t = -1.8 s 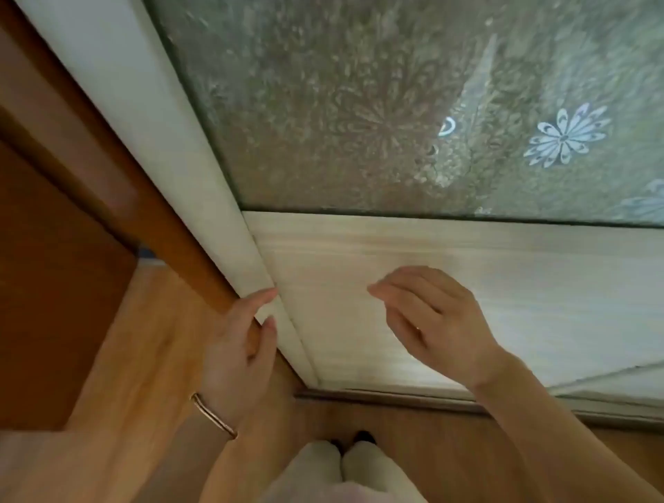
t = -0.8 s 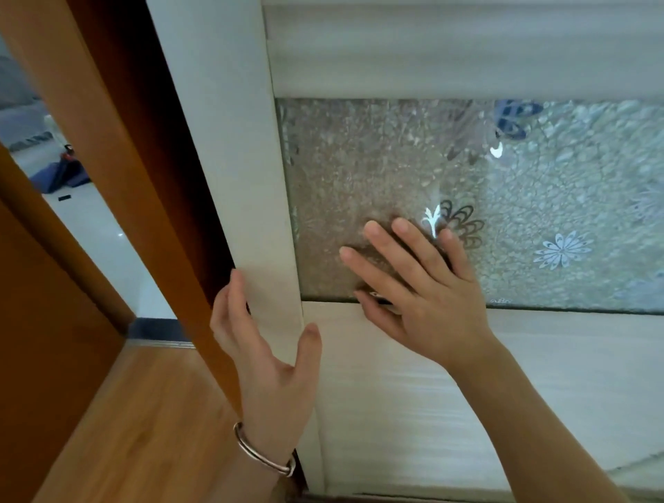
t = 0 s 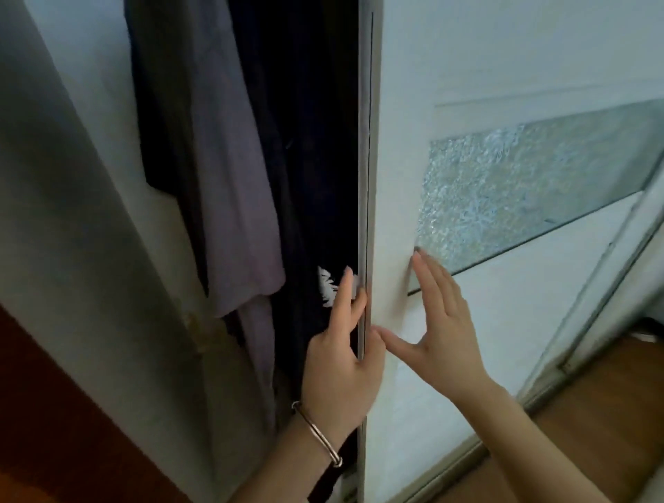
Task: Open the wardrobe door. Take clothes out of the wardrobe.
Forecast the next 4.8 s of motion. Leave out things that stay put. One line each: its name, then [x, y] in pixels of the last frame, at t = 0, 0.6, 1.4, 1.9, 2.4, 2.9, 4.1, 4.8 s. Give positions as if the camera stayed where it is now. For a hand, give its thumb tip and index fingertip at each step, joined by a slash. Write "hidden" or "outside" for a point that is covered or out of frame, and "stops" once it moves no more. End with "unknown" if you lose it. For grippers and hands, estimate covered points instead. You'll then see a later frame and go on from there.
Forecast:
white sliding wardrobe door: [498, 218] [632, 150] outside [660, 107] hidden hidden hidden hidden
black Li-Ning T-shirt on blue hanger: [327, 197] [327, 197] [327, 197] [327, 197] [327, 197] [278, 90] [298, 66] [287, 268]
navy shorts on purple hanger: [290, 145] [290, 145] [290, 145] [290, 145] [290, 145] [249, 56] [277, 22] [259, 341]
left hand: [378, 328]/[356, 266] [503, 251]/[485, 220] [568, 217]/[550, 191] [483, 131]/[472, 130] outside outside outside [218, 32]/[219, 80]
right hand: [372, 319]/[414, 251] [485, 259]/[537, 205] [544, 234]/[595, 186] [479, 168]/[464, 163] outside outside outside [247, 66]/[271, 78]

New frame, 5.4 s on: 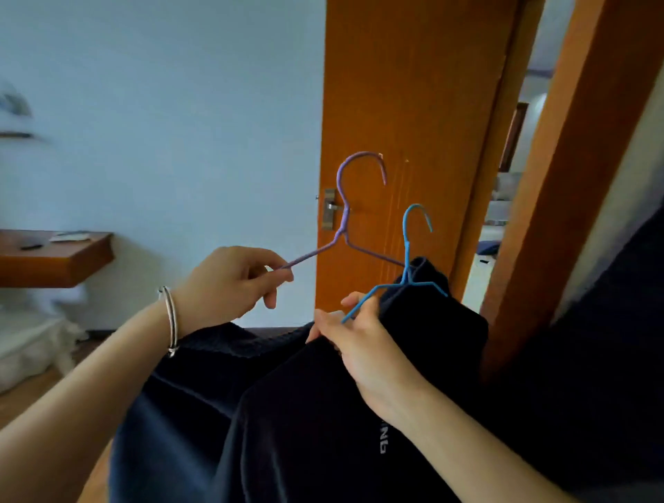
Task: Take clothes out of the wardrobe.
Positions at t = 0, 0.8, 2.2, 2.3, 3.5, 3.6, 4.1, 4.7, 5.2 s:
black Li-Ning T-shirt on blue hanger: [348, 436] [294, 335] [131, 280] [104, 284] outside outside outside outside outside
navy shorts on purple hanger: [182, 420] [236, 341] [141, 222] [110, 224] outside outside outside hidden hidden
left hand: [291, 267]/[296, 282] [261, 243]/[266, 250] [105, 241]/[106, 236] [75, 243]/[76, 238] outside outside outside unknown
right hand: [315, 308]/[336, 301] [286, 257]/[293, 256] [95, 224]/[99, 235] [64, 228]/[68, 241] outside outside outside unknown

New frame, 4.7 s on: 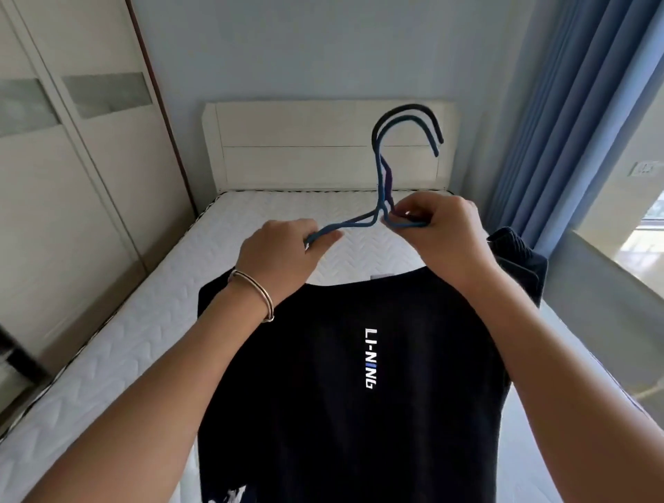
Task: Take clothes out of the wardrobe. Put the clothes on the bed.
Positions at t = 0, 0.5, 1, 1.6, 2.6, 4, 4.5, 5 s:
black Li-Ning T-shirt on blue hanger: [363, 415] [338, 344] [327, 330] [332, 345] [330, 352] [335, 387] [338, 407] [333, 415]
navy shorts on purple hanger: [521, 264] [460, 229] [411, 271] [418, 366] stops
left hand: [340, 225]/[310, 247] [317, 183]/[292, 202] [326, 250]/[311, 257] [315, 331]/[304, 327] [305, 283]/[299, 286] [280, 480]/[253, 492] outside outside
right hand: [382, 215]/[387, 217] [346, 176]/[351, 177] [352, 254]/[350, 253] [352, 351]/[359, 341] [371, 306]/[374, 303] outside outside outside

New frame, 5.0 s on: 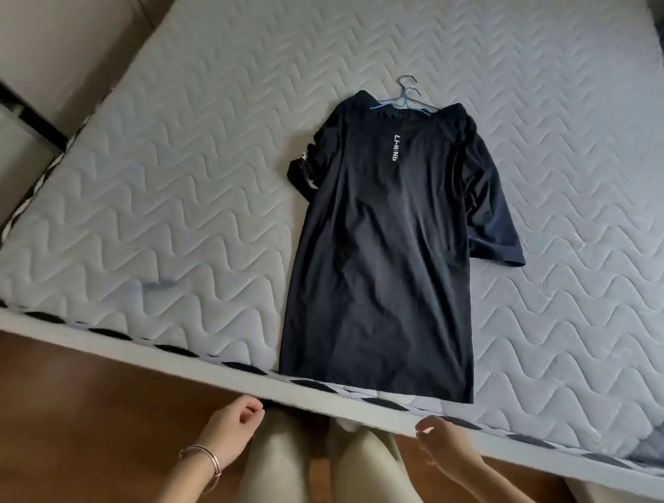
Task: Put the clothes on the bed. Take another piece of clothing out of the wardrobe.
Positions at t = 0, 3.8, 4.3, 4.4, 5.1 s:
left hand: [261, 414]/[263, 417] outside unknown
right hand: [421, 440]/[415, 441] outside unknown

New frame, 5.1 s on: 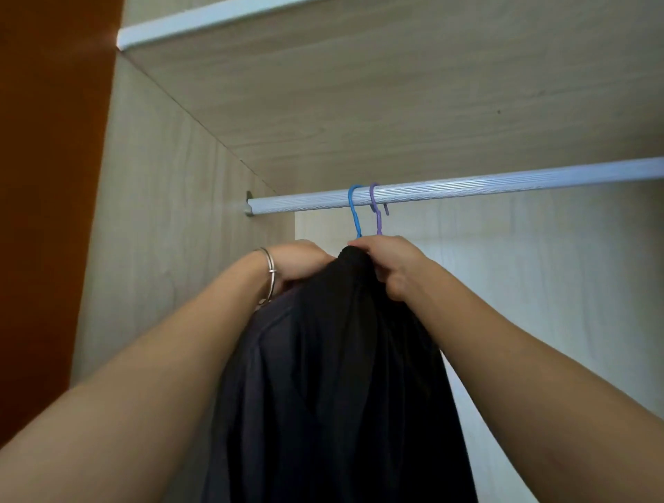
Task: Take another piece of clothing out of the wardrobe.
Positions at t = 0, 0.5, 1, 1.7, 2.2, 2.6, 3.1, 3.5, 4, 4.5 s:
grey sweatshirt on blue hanger: [254, 404] [326, 380] outside outside hidden hidden hidden hidden hidden hidden
black trousers on purple hanger: [373, 394] [426, 405] outside hidden hidden hidden hidden hidden hidden hidden
left hand: [334, 271]/[333, 283] [344, 223]/[353, 243] [299, 306]/[293, 321] unknown
right hand: [348, 250]/[346, 253] [393, 235]/[396, 237] [330, 303]/[346, 311] unknown

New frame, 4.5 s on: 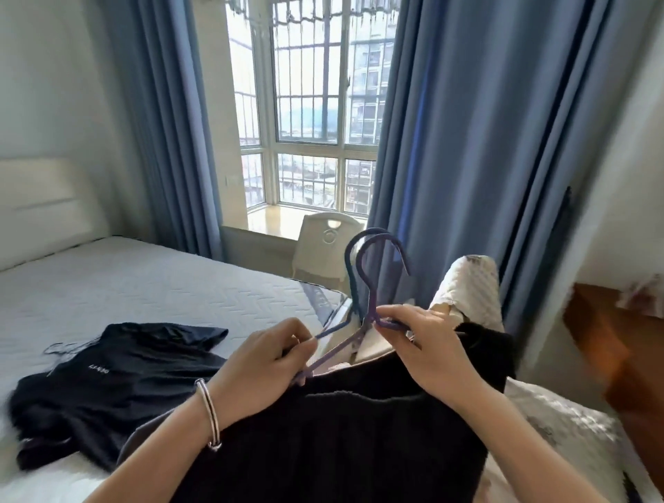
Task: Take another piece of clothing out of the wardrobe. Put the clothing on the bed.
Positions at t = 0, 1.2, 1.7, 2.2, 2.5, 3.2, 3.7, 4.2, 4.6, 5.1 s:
grey sweatshirt on blue hanger: [140, 436] [199, 249] [324, 249] [288, 248] [268, 263] [266, 321] stops
black trousers on purple hanger: [332, 446] [310, 236] [301, 207] [270, 214] [251, 223] [211, 278] [214, 299] [230, 298] [236, 294] [236, 294]
left hand: [318, 334]/[313, 354] [285, 192]/[281, 192] [264, 163]/[257, 162] [225, 177]/[218, 176] [209, 201]/[203, 202] [181, 272]/[167, 270] [187, 313]/[173, 312] [234, 326]/[220, 335] [274, 348]/[270, 353] [290, 367]/[292, 363]
right hand: [372, 321]/[365, 309] [325, 189]/[325, 185] [296, 155]/[298, 160] [257, 164]/[261, 170] [236, 188]/[241, 193] [202, 260]/[197, 257] [219, 288]/[215, 286] [254, 303]/[249, 304] [275, 328]/[273, 330] [290, 345]/[292, 348]

